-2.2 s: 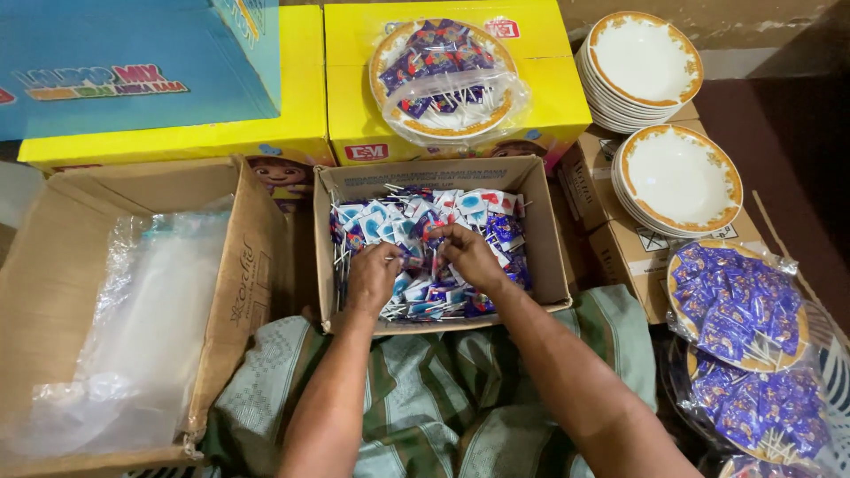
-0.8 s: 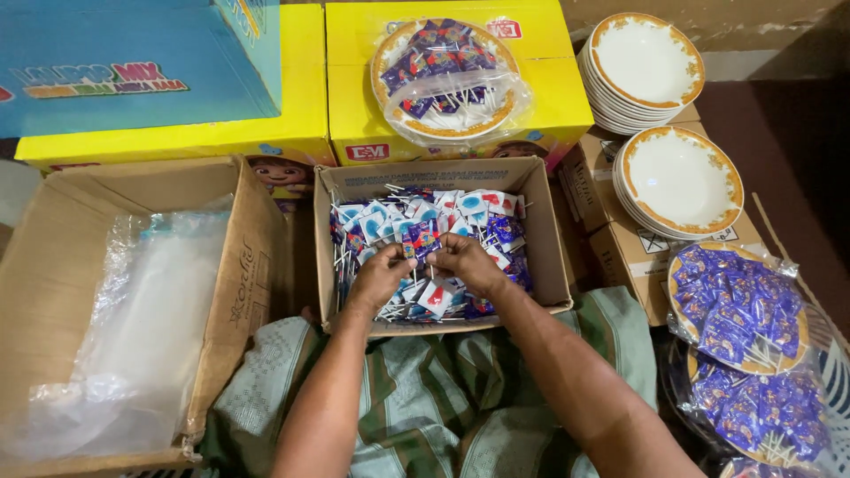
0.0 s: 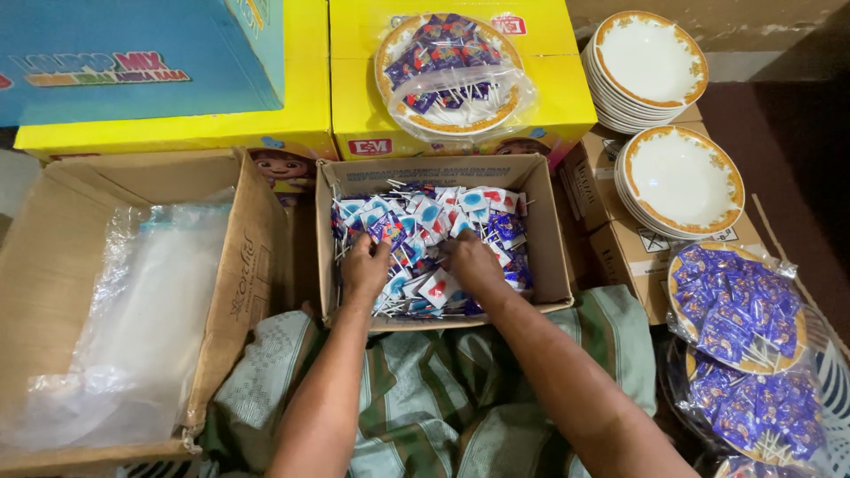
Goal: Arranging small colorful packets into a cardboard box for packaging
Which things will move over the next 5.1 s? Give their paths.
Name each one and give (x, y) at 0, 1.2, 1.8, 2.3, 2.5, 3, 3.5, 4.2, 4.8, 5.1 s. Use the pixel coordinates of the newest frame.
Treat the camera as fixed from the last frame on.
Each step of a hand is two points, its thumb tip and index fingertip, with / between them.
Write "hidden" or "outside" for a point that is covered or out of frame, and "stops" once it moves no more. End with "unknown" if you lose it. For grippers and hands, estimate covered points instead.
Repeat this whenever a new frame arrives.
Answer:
bunch of purple lollipops: (386, 230) (409, 234) (433, 221) (445, 219) (448, 220) (444, 216) (428, 237) (422, 242) (435, 245) (478, 179)
left hand: (390, 242)/(389, 249) (403, 249)/(396, 237) (400, 240)/(396, 236) (405, 267)/(415, 258) (394, 267)/(402, 262) (407, 250)/(407, 250) (411, 254)/(403, 230) (409, 251)/(398, 234) (427, 257)/(413, 241) (413, 237)/(406, 230)
right hand: (445, 265)/(446, 258) (421, 254)/(418, 255) (448, 243)/(447, 257) (460, 237)/(459, 249) (459, 241)/(459, 252) (457, 239)/(453, 246) (440, 258)/(441, 266) (436, 264)/(432, 273) (448, 273)/(450, 281) (489, 208)/(491, 219)

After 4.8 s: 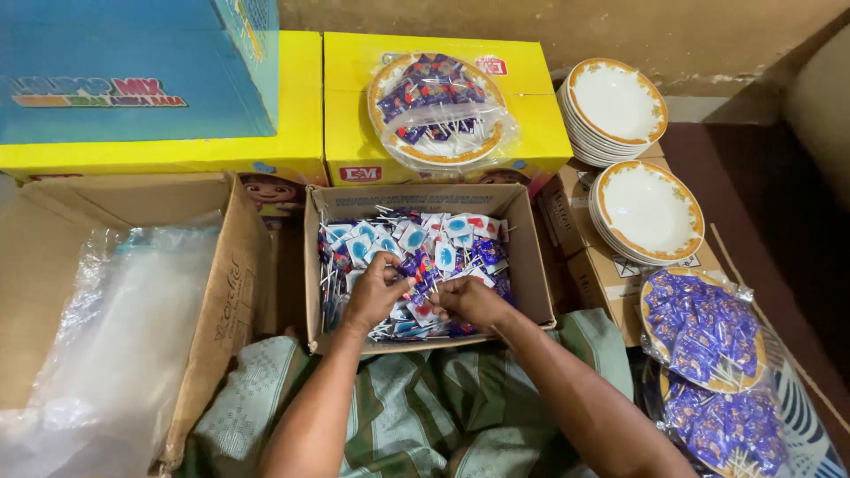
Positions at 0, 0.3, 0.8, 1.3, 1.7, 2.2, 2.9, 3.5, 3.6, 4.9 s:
bunch of purple lollipops: (420, 270) (463, 207) (448, 124) (463, 121) (467, 131) (447, 127) stops
bunch of purple lollipops: hidden hidden hidden hidden hidden hidden hidden (433, 255) (438, 255) (400, 269)
left hand: (413, 282)/(399, 266) (400, 262)/(393, 255) (417, 279)/(406, 272) (421, 290)/(409, 285) (399, 283)/(384, 274) (366, 270)/(361, 276) (374, 307)/(371, 301) (382, 283)/(366, 290) (377, 277)/(371, 274) (397, 277)/(397, 273)
right hand: (434, 297)/(435, 306) (475, 235)/(476, 245) (474, 136)/(468, 140) (473, 134)/(473, 127) (450, 164)/(459, 147) (423, 146)/(440, 132) (435, 287)/(436, 277) (437, 276)/(440, 257) (441, 274)/(447, 241) (400, 286)/(407, 266)

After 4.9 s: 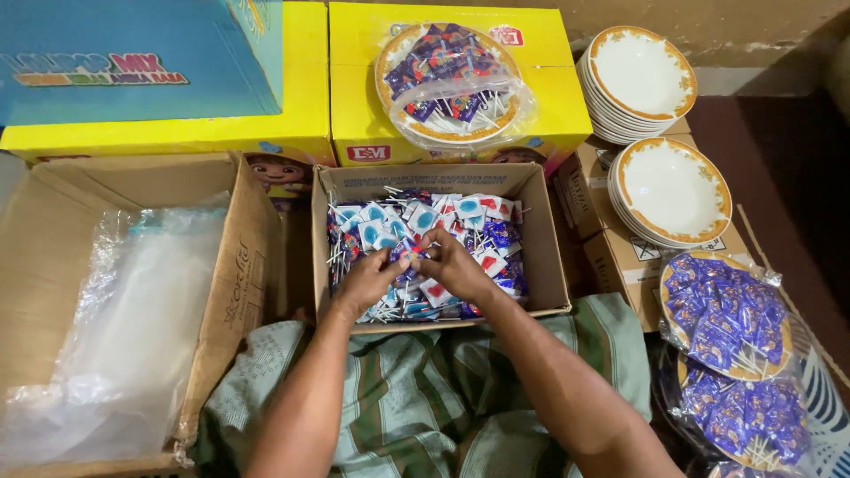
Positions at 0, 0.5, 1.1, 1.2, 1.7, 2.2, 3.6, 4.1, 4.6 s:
bunch of purple lollipops: (409, 251) (403, 250) (404, 255) (406, 255) (452, 224) (454, 223) (444, 225) (436, 235) (429, 242)
left hand: (407, 259)/(406, 255) (400, 255)/(391, 246) (395, 251)/(394, 249) (403, 254)/(401, 253) (402, 280)/(390, 280) (414, 265)/(407, 259) (394, 247)/(392, 224) (412, 261)/(413, 251) (408, 255)/(409, 254)
right hand: (410, 269)/(416, 249) (409, 262)/(416, 269) (421, 271)/(420, 270) (423, 275)/(422, 273) (458, 249)/(454, 254) (463, 245)/(456, 249) (459, 246)/(452, 253) (452, 250)/(453, 254) (446, 256)/(443, 265)

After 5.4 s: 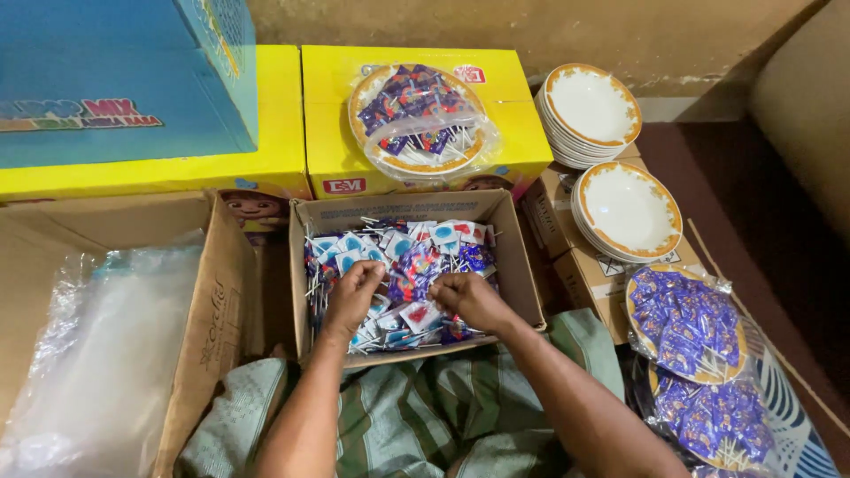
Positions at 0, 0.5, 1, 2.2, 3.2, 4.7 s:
bunch of purple lollipops: (414, 272) (428, 139) (426, 123) (417, 141) stops
left hand: (380, 268)/(382, 267) (398, 282)/(393, 279) (404, 288)/(393, 286) (362, 309)/(363, 300) (385, 280)/(387, 283) (396, 294)/(394, 285)
right hand: (436, 288)/(433, 300) (445, 154)/(443, 170) (424, 156)/(431, 142) (429, 305)/(427, 301) (421, 275)/(417, 280) (418, 291)/(417, 285)

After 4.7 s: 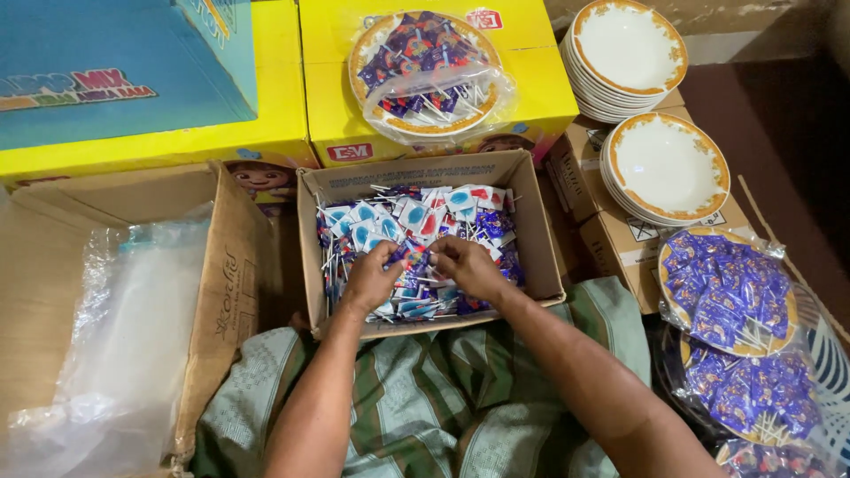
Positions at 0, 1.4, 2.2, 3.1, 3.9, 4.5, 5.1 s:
bunch of purple lollipops: (413, 256) (420, 236) (417, 246) (407, 251) (432, 225) (435, 217) (425, 227)
left hand: (407, 264)/(406, 255) (399, 273)/(401, 269) (400, 261)/(400, 260) (408, 266)/(401, 245) (403, 280)/(406, 287) (399, 261)/(400, 257) (392, 249)/(379, 226)
right hand: (429, 260)/(428, 254) (436, 255)/(436, 260) (438, 260)/(435, 265) (427, 270)/(427, 278) (441, 249)/(437, 258) (451, 244)/(445, 254) (442, 248)/(436, 254)

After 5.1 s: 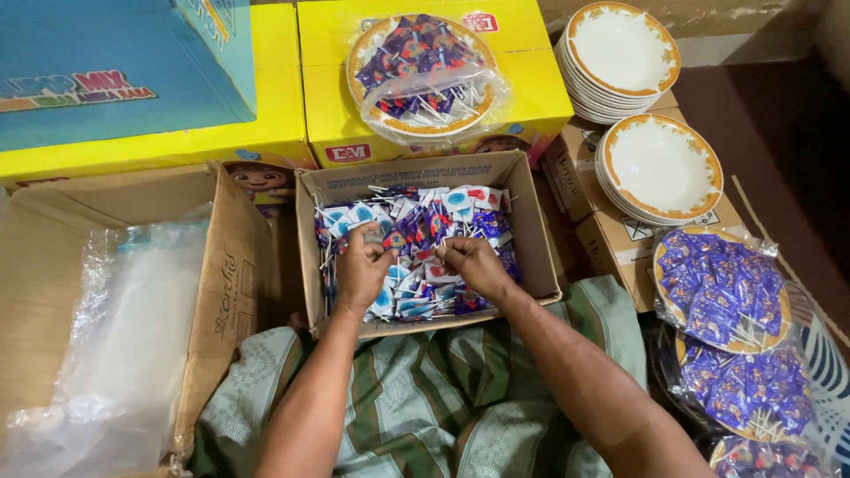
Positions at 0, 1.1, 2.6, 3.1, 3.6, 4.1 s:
bunch of purple lollipops: (422, 228) (407, 254) (462, 145) (443, 93) (451, 106) (448, 103)
left hand: (390, 250)/(376, 227) (398, 252)/(396, 244) (402, 255)/(390, 250) (413, 266)/(398, 257) (414, 273)/(401, 266) (413, 272)/(400, 264)
right hand: (439, 249)/(433, 255) (427, 269)/(426, 278) (480, 172)/(474, 179) (468, 86)/(463, 89) (451, 131)/(460, 124) (460, 111)/(454, 112)

